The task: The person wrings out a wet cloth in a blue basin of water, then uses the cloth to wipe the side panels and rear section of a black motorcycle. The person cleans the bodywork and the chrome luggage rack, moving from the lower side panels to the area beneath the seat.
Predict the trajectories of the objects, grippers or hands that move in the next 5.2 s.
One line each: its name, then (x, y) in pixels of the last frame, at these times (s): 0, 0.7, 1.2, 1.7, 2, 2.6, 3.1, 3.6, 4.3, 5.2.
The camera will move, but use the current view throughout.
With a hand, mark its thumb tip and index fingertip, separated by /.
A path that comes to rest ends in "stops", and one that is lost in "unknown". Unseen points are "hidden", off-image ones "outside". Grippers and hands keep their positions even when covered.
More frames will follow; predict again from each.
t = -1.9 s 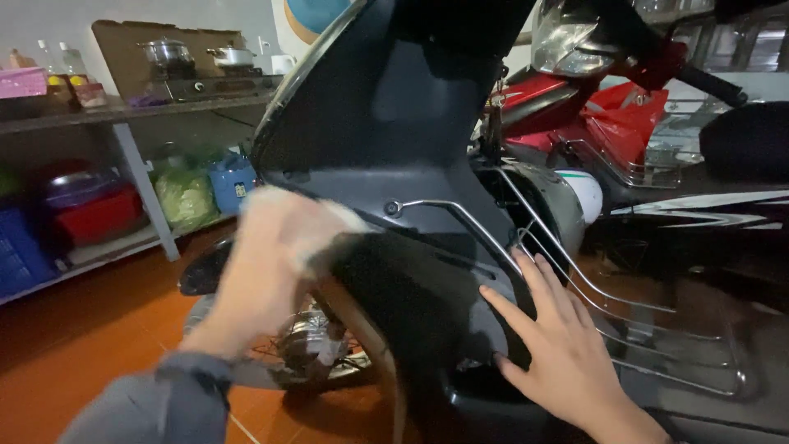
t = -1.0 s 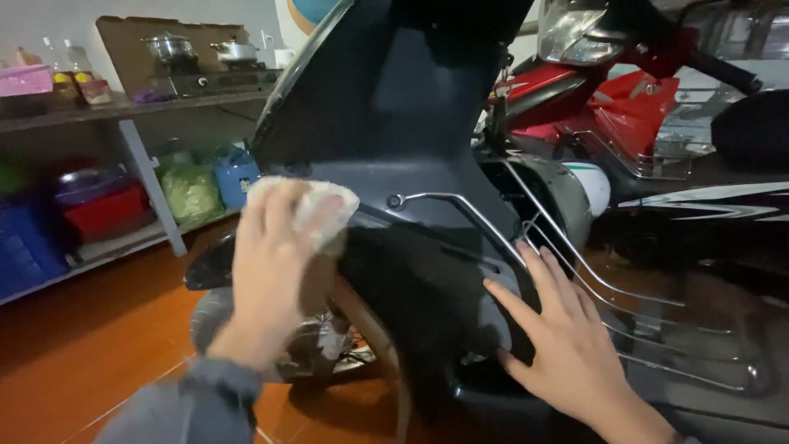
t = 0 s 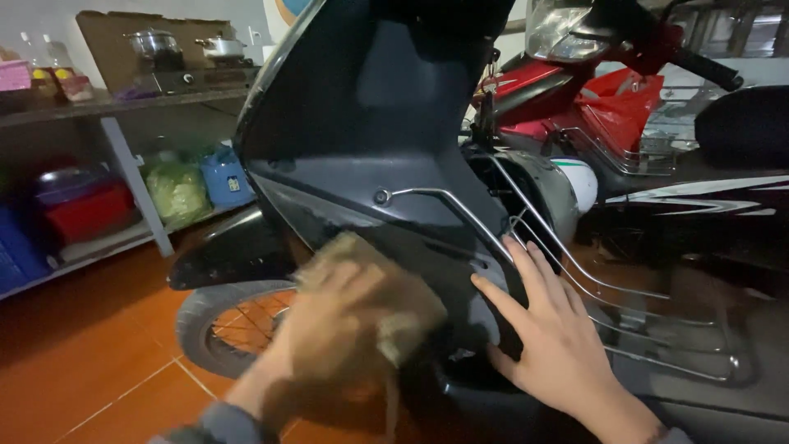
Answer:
beige cleaning cloth: (380, 290) (313, 251) (332, 289) (320, 269) (322, 267) (349, 291) (364, 308) (330, 258) (349, 312) (338, 303)
left hand: (385, 332)/(424, 311) (346, 294)/(344, 243) (356, 313)/(317, 267) (314, 289)/(313, 242) (356, 262)/(281, 252) (366, 306)/(310, 260) (359, 304)/(311, 260) (313, 262)/(293, 219) (385, 246)/(309, 195) (349, 309)/(321, 283)
right hand: (486, 348)/(475, 277) (488, 346)/(477, 273) (487, 340)/(474, 274) (488, 342)/(474, 273) (485, 341)/(474, 273) (482, 334)/(472, 271) stops

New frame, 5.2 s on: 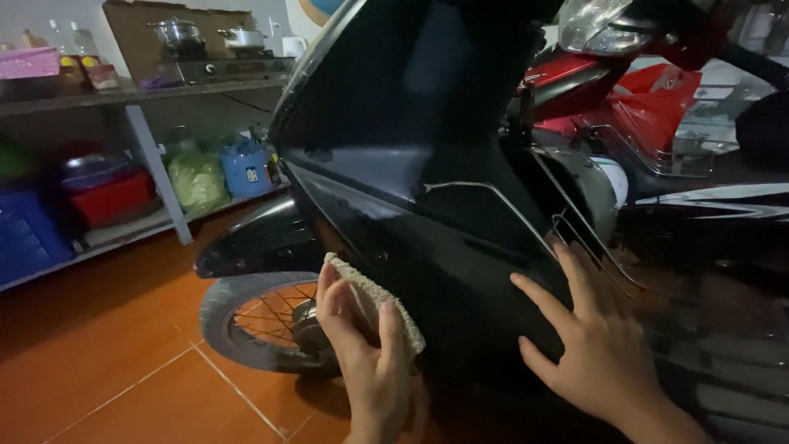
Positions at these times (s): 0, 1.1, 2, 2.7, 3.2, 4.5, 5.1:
beige cleaning cloth: (375, 302) (370, 295) (388, 300) (355, 244) (398, 296) (380, 271) (341, 236)
left hand: (386, 309)/(357, 280) (398, 316)/(368, 284) (414, 317)/(360, 269) (379, 260)/(327, 217) (418, 304)/(361, 255) (407, 291)/(357, 240) (367, 254)/(309, 214)
right hand: (524, 341)/(514, 276) (528, 337)/(518, 278) (525, 335)/(515, 277) (516, 355)/(509, 255) (511, 354)/(508, 255) stops

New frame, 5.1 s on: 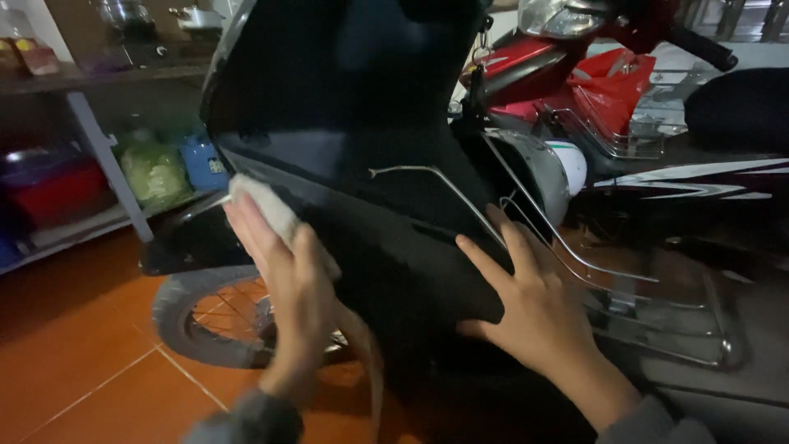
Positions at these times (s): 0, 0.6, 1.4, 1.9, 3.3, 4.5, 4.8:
beige cleaning cloth: (281, 222) (353, 300) (325, 280) (354, 311) (258, 204) (316, 251) (325, 271)
left hand: (309, 239)/(247, 200) (374, 304)/(306, 258) (334, 277)/(272, 246) (370, 308)/(301, 265) (270, 215)/(224, 190) (359, 270)/(311, 209) (332, 268)/(271, 233)

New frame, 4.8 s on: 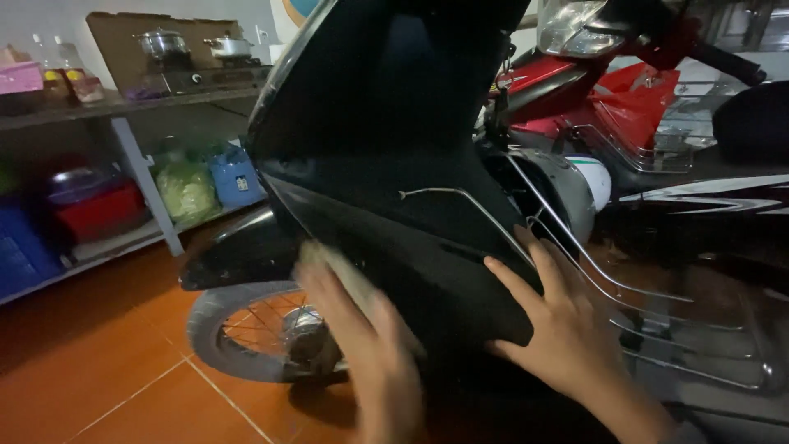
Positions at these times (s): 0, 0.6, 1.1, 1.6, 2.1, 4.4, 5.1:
beige cleaning cloth: (361, 294) (361, 326) (382, 311) (399, 335) (482, 353) outside outside
left hand: (369, 290)/(310, 257) (380, 316)/(318, 287) (415, 340)/(368, 278) (419, 385)/(422, 337) (475, 366)/(477, 313) outside outside
right hand: (491, 354)/(487, 260) (495, 353)/(487, 263) (498, 351)/(490, 264) (499, 342)/(493, 267) (484, 323)/(489, 331) outside outside

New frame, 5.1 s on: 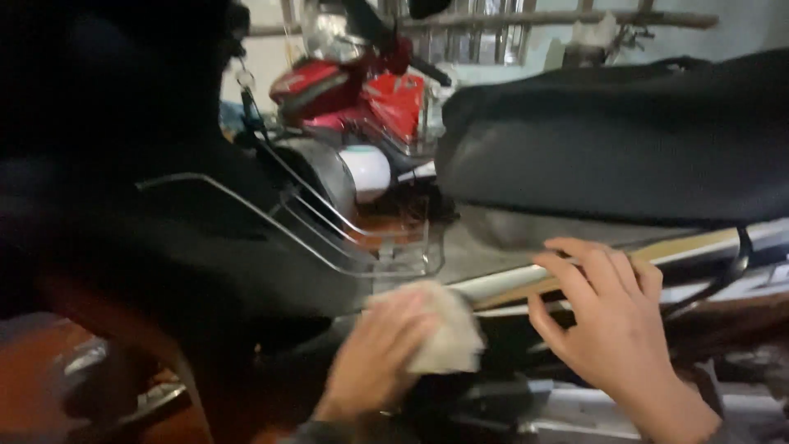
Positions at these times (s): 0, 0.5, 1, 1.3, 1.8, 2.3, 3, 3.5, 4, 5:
beige cleaning cloth: (429, 328) (455, 300) (473, 303) (400, 318) (462, 298) (457, 301) (413, 329) (406, 328) (425, 320) (470, 302)
left hand: (419, 371)/(435, 324) (471, 332)/(485, 289) (494, 331)/(507, 289) (432, 365)/(429, 301) (497, 347)/(493, 282) (485, 342)/(486, 275) (430, 342)/(441, 317) (420, 356)/(436, 317) (453, 346)/(451, 300) (503, 341)/(498, 282)
right hand: (537, 293)/(536, 264) (546, 281)/(538, 259) (545, 283)/(539, 258) (553, 299)/(542, 266) (537, 306)/(531, 269) (568, 328)/(586, 254) (578, 355)/(581, 254) (585, 359)/(587, 258) (579, 361)/(579, 255) (577, 365)/(580, 255)

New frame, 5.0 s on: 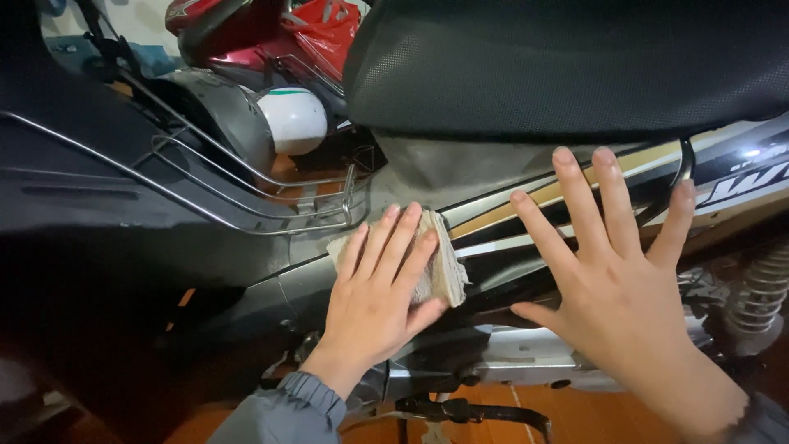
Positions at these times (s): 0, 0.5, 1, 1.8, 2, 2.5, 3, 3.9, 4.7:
beige cleaning cloth: (404, 259) (382, 266) (399, 256) (405, 263) (371, 276) (355, 282) (349, 286) (344, 289) (400, 260)
left hand: (443, 297)/(433, 234) (421, 304)/(408, 236) (434, 298)/(431, 226) (437, 305)/(432, 237) (398, 315)/(400, 264) (382, 320)/(384, 268) (377, 329)/(380, 274) (366, 324)/(375, 278) (427, 306)/(431, 235)

